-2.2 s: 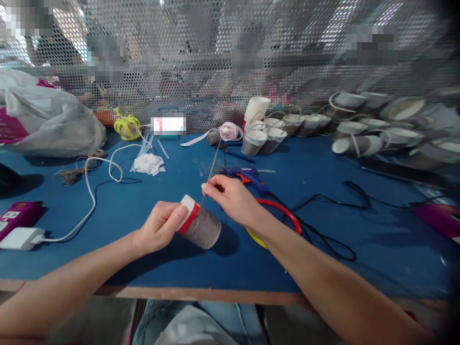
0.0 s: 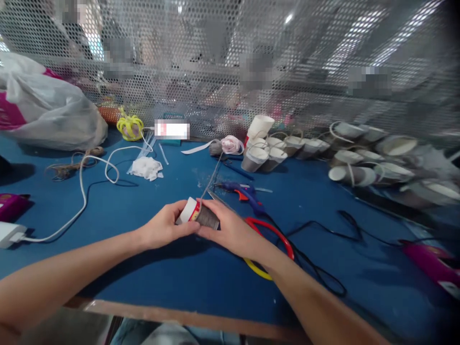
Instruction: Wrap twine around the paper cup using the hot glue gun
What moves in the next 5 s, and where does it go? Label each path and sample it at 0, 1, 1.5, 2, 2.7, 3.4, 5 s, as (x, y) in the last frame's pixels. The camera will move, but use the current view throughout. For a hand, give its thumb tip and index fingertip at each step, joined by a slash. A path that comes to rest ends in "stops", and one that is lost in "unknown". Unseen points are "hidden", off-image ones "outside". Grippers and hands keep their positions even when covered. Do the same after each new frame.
twine-wrapped paper cup with red band: (199, 215) (192, 221) (190, 220) (186, 214) stops
blue hot glue gun: (243, 192) (243, 192) (245, 180) (239, 208) (230, 222) (221, 235) (226, 223)
left hand: (200, 226)/(200, 215) (190, 207)/(192, 217) (186, 205)/(188, 216) (183, 200)/(181, 214) (184, 200)/(184, 213) stops
right hand: (197, 227)/(196, 201) (265, 181)/(261, 181) (249, 194)/(250, 185) (228, 220)/(231, 227) unknown

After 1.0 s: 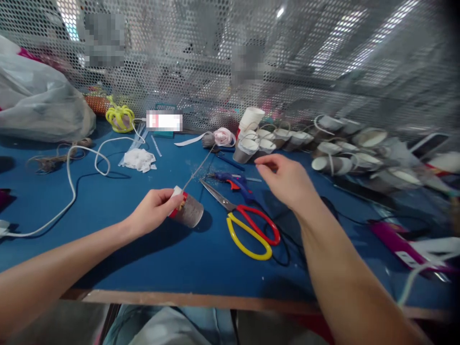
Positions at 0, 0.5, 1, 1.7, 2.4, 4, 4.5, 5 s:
blue hot glue gun: (234, 181) (238, 168) (235, 193) (227, 206) (219, 219) (225, 208) stops
left hand: (185, 195)/(187, 205) (181, 193)/(183, 205) (178, 188)/(176, 203) (178, 189)/(179, 202) (179, 188)/(179, 203) stops
right hand: (256, 169)/(253, 170) (241, 182)/(242, 174) (222, 205)/(225, 212) unknown

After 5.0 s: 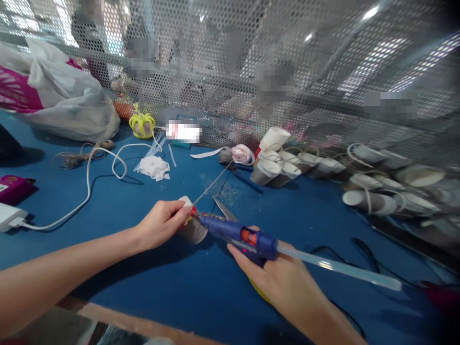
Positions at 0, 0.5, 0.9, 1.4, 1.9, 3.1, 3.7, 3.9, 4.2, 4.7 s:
blue hot glue gun: (241, 238) (241, 239) (238, 241) (243, 235) (237, 246) (242, 233) (240, 235) (234, 244) (234, 244) (267, 201)
right hand: (239, 240)/(234, 242) (238, 242)/(233, 242) (237, 243)/(233, 244) (237, 239)/(231, 239) (230, 247)/(228, 251) (234, 237)/(229, 241) (233, 239)/(229, 242) (228, 248)/(227, 255) (228, 247)/(229, 251) (254, 208)/(259, 216)

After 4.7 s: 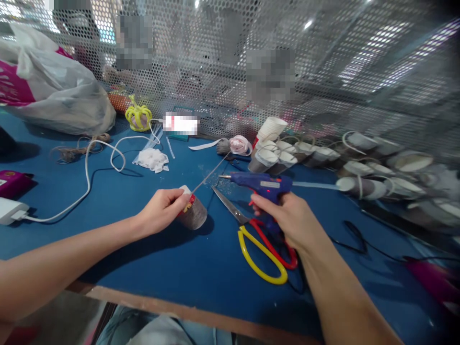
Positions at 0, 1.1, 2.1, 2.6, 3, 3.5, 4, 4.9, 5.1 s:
twine-wrapped paper cup with red band: (192, 211) (198, 220) (201, 231) (201, 235) (200, 237) (200, 236) (199, 236) (199, 221) (203, 220)
blue hot glue gun: (264, 188) (257, 198) stops
strand of twine: (211, 173) (220, 191) (219, 189) (216, 187) (215, 188) (213, 188) (213, 187) (218, 181) (218, 181)
left hand: (190, 194)/(188, 209) (197, 199)/(193, 215) (198, 211)/(188, 229) (195, 215)/(177, 233) (195, 217)/(174, 233) (195, 216)/(175, 232) (194, 215)/(174, 232) (191, 205)/(181, 223) (198, 209)/(196, 217)
right hand: (252, 194)/(257, 202) (217, 187)/(217, 193) (214, 191)/(216, 201) (206, 198)/(210, 209) (202, 201)/(207, 211) (200, 202)/(206, 213) (200, 202)/(205, 214) (205, 227)/(196, 207) (202, 233)/(201, 199)

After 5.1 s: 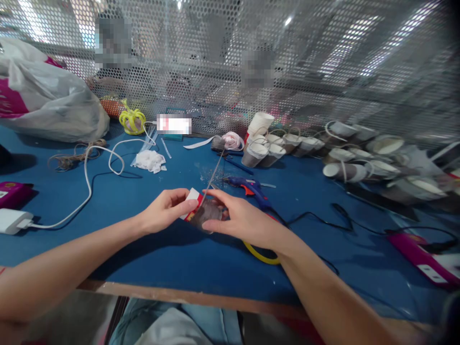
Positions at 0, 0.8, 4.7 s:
blue hot glue gun: (247, 187) hidden (245, 207)
right hand: (204, 224)/(200, 193) (224, 189)/(224, 193) (240, 219)/(234, 222)

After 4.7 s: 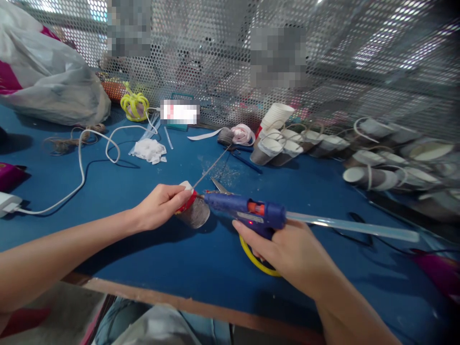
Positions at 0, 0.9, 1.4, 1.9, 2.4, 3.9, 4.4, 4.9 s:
blue hot glue gun: (249, 211) (241, 228) (250, 215) (249, 205) (251, 207) (238, 229) (247, 205) (244, 195)
left hand: (191, 191)/(186, 209) (192, 190)/(192, 206) (190, 191)/(190, 207) (190, 192)/(189, 209) (190, 193)/(189, 210) (192, 190)/(195, 205) (190, 191)/(191, 206) (190, 192)/(190, 209)
right hand: (241, 224)/(234, 226) (240, 230)/(232, 237) (238, 224)/(237, 232) (235, 218)/(261, 247) (237, 219)/(265, 249) (230, 236)/(232, 241) (235, 216)/(259, 243) (234, 207)/(241, 222)

